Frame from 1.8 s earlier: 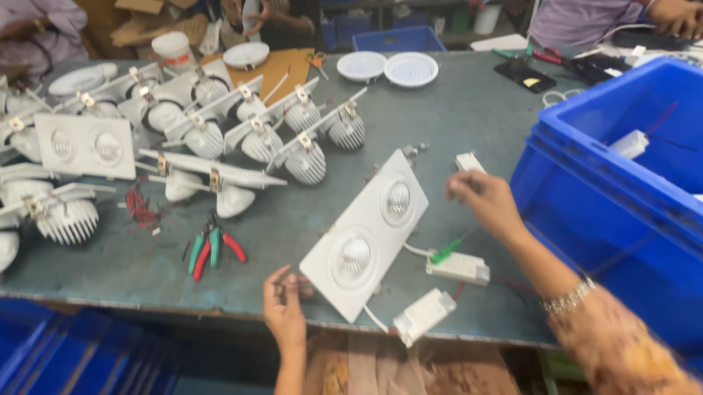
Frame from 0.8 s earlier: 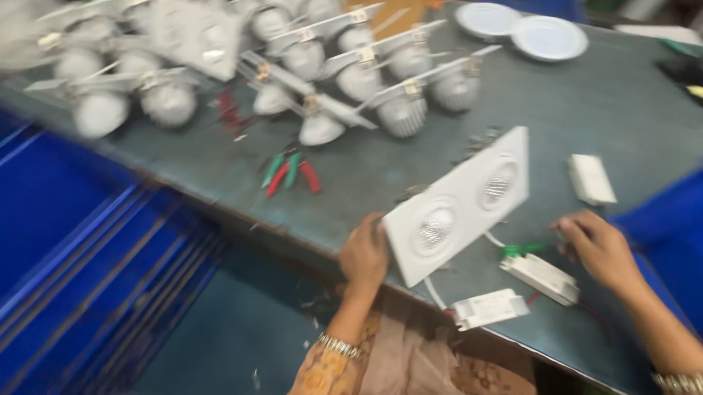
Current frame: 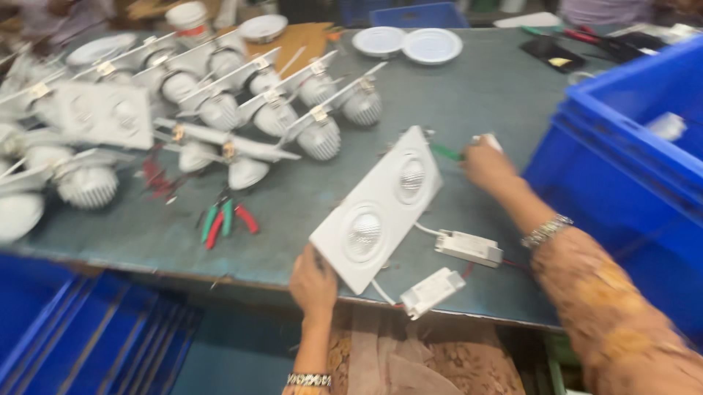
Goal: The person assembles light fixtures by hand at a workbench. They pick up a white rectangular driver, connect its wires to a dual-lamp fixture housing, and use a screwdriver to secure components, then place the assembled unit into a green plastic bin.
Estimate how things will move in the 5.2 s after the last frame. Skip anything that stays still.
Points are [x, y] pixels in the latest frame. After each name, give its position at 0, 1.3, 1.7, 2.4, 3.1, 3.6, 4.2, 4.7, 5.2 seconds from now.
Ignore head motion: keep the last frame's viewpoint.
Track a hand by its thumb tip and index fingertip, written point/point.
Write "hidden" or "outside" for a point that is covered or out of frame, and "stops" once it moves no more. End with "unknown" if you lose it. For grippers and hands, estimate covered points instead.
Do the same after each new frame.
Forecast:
green-handled screwdriver: [450, 154] [441, 186] stops
white rectangular driver: [470, 248] [450, 247] [450, 248] [455, 247] [441, 234] [442, 232] [436, 228] [454, 218] [459, 236]
left hand: [324, 257]/[315, 244] [298, 241]/[290, 235] [302, 243]/[294, 237] [308, 248]/[298, 241] [427, 263]/[421, 230] [428, 234]/[426, 224] [425, 230]/[424, 219] [421, 233]/[414, 199] [345, 238]/[337, 226]
right hand: [463, 166]/[465, 160] [444, 230]/[440, 218] [434, 236]/[434, 226] [434, 239]/[439, 232] [434, 243]/[433, 222] [431, 238]/[436, 221] [428, 232]/[434, 219] [456, 213]/[453, 200] [565, 377]/[556, 355]

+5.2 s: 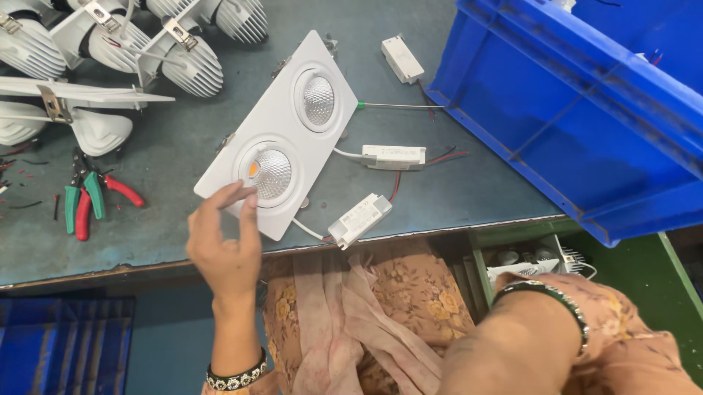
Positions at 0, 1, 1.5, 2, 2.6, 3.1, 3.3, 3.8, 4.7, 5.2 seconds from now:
white dual-lamp fixture housing: [283, 134] [272, 154] [306, 174] [329, 184] outside outside outside outside outside outside
white rectangular driver: [393, 158] [393, 158] [408, 185] hidden hidden outside outside outside outside outside
white rectangular driver: [360, 221] [360, 221] [347, 227] [366, 222] [490, 284] [582, 330] [612, 345] [593, 329] [606, 332] [629, 343]
left hand: [254, 197]/[239, 185] [229, 190]/[218, 179] [266, 205]/[221, 190] [273, 207]/[245, 211] [285, 177]/[276, 167] [338, 174]/[335, 168] [338, 176]/[335, 169] [316, 185]/[312, 177] [309, 186]/[301, 181] [320, 179]/[311, 174]
right hand: [521, 316]/[513, 300] [301, 125]/[254, 104] [333, 138]/[316, 129] [356, 170]/[354, 152] outside outside outside outside outside outside

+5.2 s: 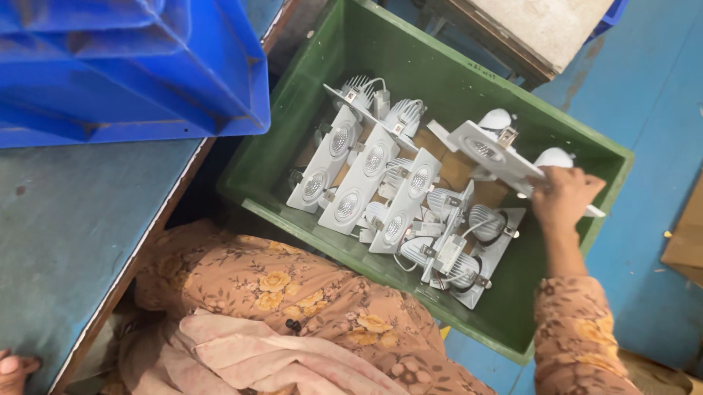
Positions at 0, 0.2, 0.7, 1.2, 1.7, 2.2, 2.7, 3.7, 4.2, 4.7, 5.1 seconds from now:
white dual-lamp fixture housing: [516, 168] [515, 165] [471, 172] [472, 185] [458, 172] [447, 184] hidden hidden hidden hidden hidden
white rectangular driver: [483, 176] [497, 185] hidden hidden hidden hidden hidden hidden hidden hidden hidden
white rectangular driver: [442, 135] [461, 165] hidden hidden hidden hidden hidden hidden hidden hidden hidden
white rectangular driver: outside outside outside outside outside outside outside outside [31, 348] stops
left hand: [24, 332]/[22, 329] [19, 336]/[16, 332] [1, 363]/outside [3, 365]/[3, 355] [18, 388]/[8, 389] outside outside outside outside outside outside
right hand: [538, 180]/[541, 174] [538, 175]/[543, 170] [481, 171]/[490, 171] [480, 179]/[481, 177] [467, 174]/[464, 168] [459, 184]/[465, 169] [304, 226]/[301, 217] outside [11, 257]/outside [159, 213]/[166, 214] [198, 212]/[201, 205]

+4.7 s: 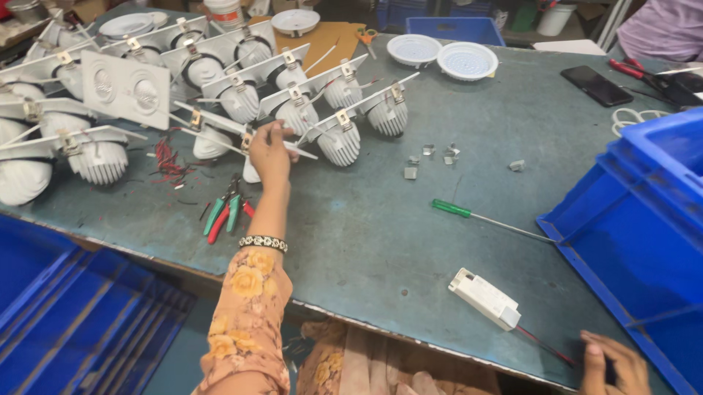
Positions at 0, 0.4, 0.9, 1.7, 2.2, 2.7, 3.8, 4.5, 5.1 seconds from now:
white dual-lamp fixture housing: [359, 118] [359, 118] [362, 117] [364, 169] [335, 190] [353, 187] [383, 203] stops
white rectangular driver: [484, 298] [484, 298] [484, 298] [484, 298] [489, 304] [479, 298] [465, 305] [456, 309] [485, 314]
left hand: [280, 127]/[286, 126] [303, 129]/[291, 128] [331, 136]/[329, 116] [335, 182]/[332, 169] [333, 239]/[341, 213] [348, 258]/[373, 234] [367, 329]/[376, 318] [408, 291]/[407, 286] [402, 288]/[403, 283]
right hand: [587, 345]/[583, 348] [557, 351]/[561, 350] [553, 348]/[556, 352] [561, 342]/[564, 340] [531, 330]/[531, 322] [495, 327]/[505, 307] [489, 329]/[487, 310] [467, 328]/[468, 304] [416, 294]/[416, 284]

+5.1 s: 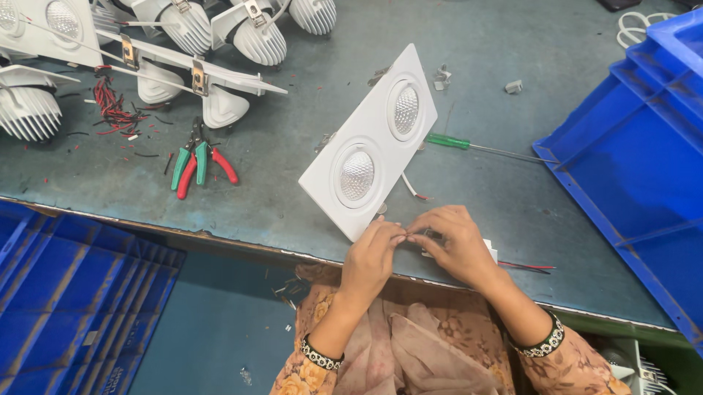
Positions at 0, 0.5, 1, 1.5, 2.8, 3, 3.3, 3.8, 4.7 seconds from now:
green-handled screwdriver: [470, 146] [470, 146] [470, 146] [470, 146] [431, 238] [432, 230] [430, 226] [542, 199] [506, 190]
white rectangular driver: [488, 251] [488, 251] [456, 253] [433, 250] stops
right hand: [413, 241]/[413, 231] [415, 240]/[415, 238] [467, 249]/[468, 228] [458, 211]/[457, 191] [426, 238]/[418, 224] [421, 231]/[422, 221] [417, 228]/[419, 216] [645, 173]/[539, 218] [584, 148]/[507, 207]

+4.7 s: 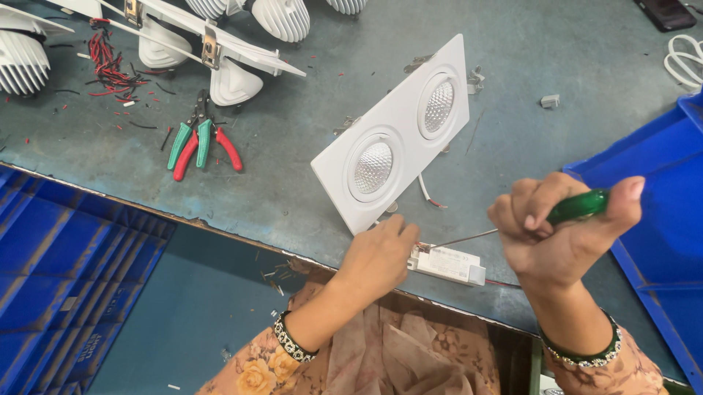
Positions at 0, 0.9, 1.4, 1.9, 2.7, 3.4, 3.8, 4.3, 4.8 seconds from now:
green-handled screwdriver: [544, 217] [539, 220] [536, 231] [538, 250] [550, 231] [537, 246] [543, 260] [556, 256] [552, 258]
left hand: [402, 247]/[406, 239] [408, 255]/[414, 243] [404, 257]/[410, 245] [412, 252]/[414, 246] [420, 247]/[411, 244] [418, 252]/[415, 245] [406, 257]/[411, 249] [409, 260]/[410, 252] [406, 261]/[406, 257]
right hand: [649, 188]/[543, 238] [627, 193]/[534, 243] [617, 207]/[532, 254] [612, 236]/[526, 268] [653, 210]/[552, 254] [631, 226]/[535, 269] [641, 257]/[537, 278] [660, 257]/[550, 280] [659, 257]/[550, 282]

